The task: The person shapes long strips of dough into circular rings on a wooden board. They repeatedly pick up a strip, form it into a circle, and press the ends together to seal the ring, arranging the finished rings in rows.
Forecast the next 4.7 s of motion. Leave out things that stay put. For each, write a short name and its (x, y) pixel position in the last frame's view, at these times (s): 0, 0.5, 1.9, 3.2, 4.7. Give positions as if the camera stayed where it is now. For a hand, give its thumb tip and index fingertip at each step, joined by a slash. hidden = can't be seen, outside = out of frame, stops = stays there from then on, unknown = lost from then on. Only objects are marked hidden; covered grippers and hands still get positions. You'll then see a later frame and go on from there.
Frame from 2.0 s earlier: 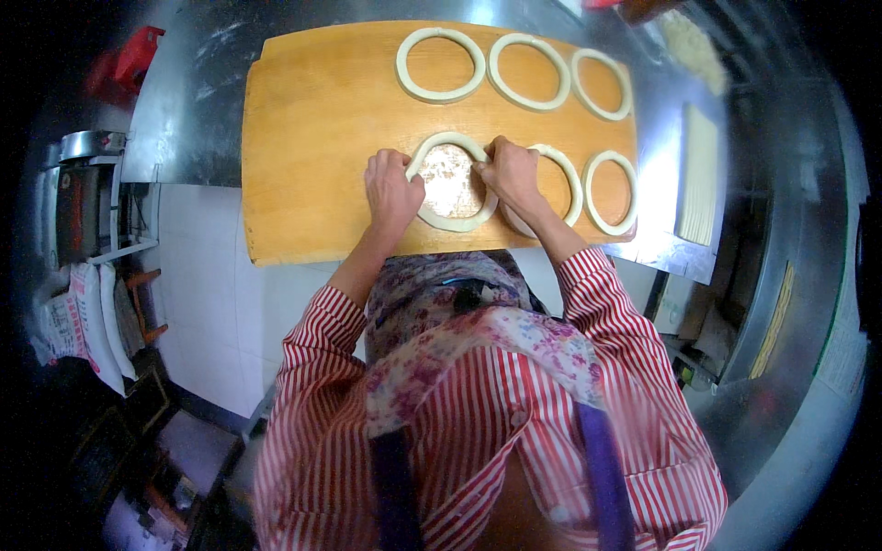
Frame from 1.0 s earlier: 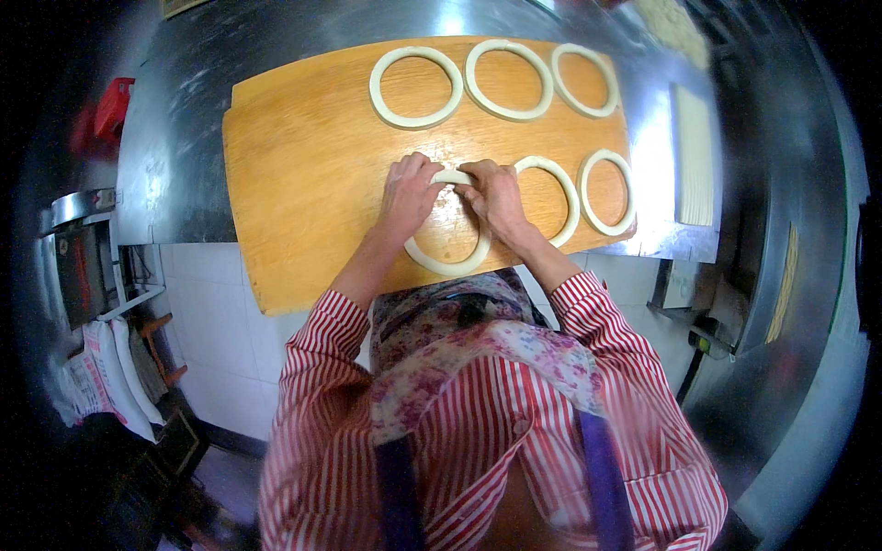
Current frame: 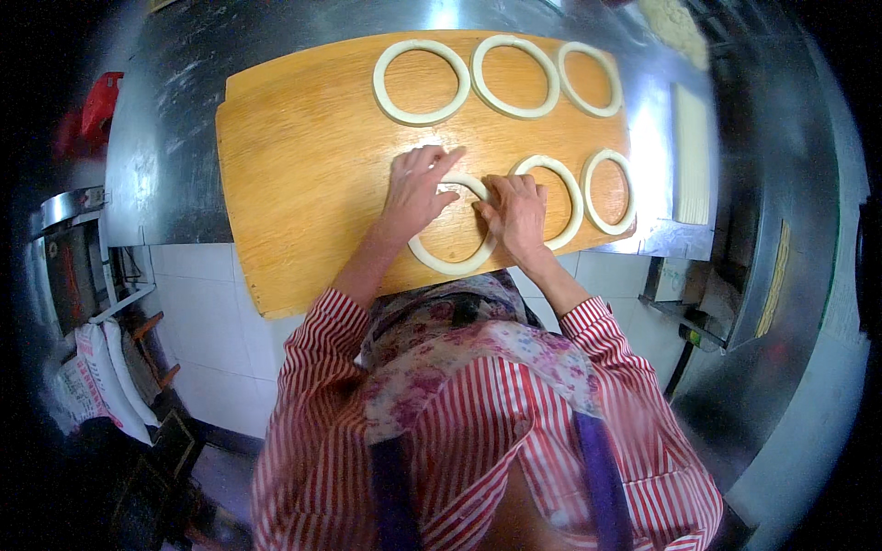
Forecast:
pale dough ring: (453, 269) (457, 268) (507, 200) stops
long pale dough strip: hidden hidden hidden (660, 151) (420, 139)
left hand: (457, 190)/(460, 154) (442, 197)/(438, 169) (515, 193)/(525, 181) (643, 113)/(637, 107) (364, 180)/(359, 169)
right hand: (482, 204)/(488, 184) (468, 190)/(473, 170) (649, 198)/(668, 192) (667, 205)/(661, 197) (488, 128)/(479, 114)

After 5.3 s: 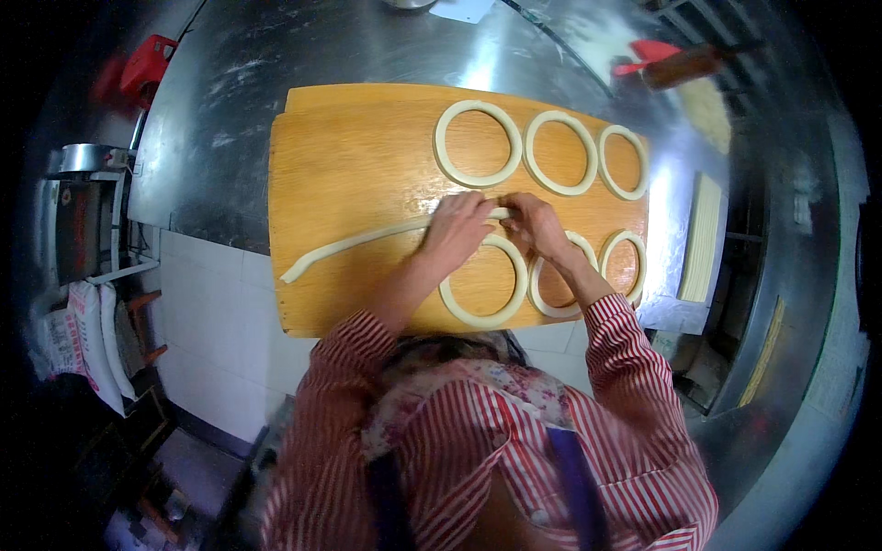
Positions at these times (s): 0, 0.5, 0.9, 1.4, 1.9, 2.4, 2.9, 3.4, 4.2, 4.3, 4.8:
long pale dough strip: (393, 229) (397, 219) (384, 221) (382, 108) stops
left hand: (486, 229)/(486, 205) (358, 240)/(353, 225) (297, 243)/(291, 230) (351, 157)/(333, 146) (345, 185)/(351, 172) (373, 145)/(366, 125) (372, 168)/(373, 147) (375, 176)/(379, 164) (398, 186)/(396, 175) (399, 184)/(398, 174) (384, 186)/(390, 172)
right hand: (511, 221)/(505, 201) (511, 221)/(506, 204) (494, 204)/(487, 188) (427, 170)/(439, 164) (423, 197)/(409, 181) (428, 140)/(429, 129) (417, 166)/(410, 153) (383, 186)/(395, 172) (407, 182)/(406, 165) (408, 180)/(409, 164) (409, 182)/(407, 171)

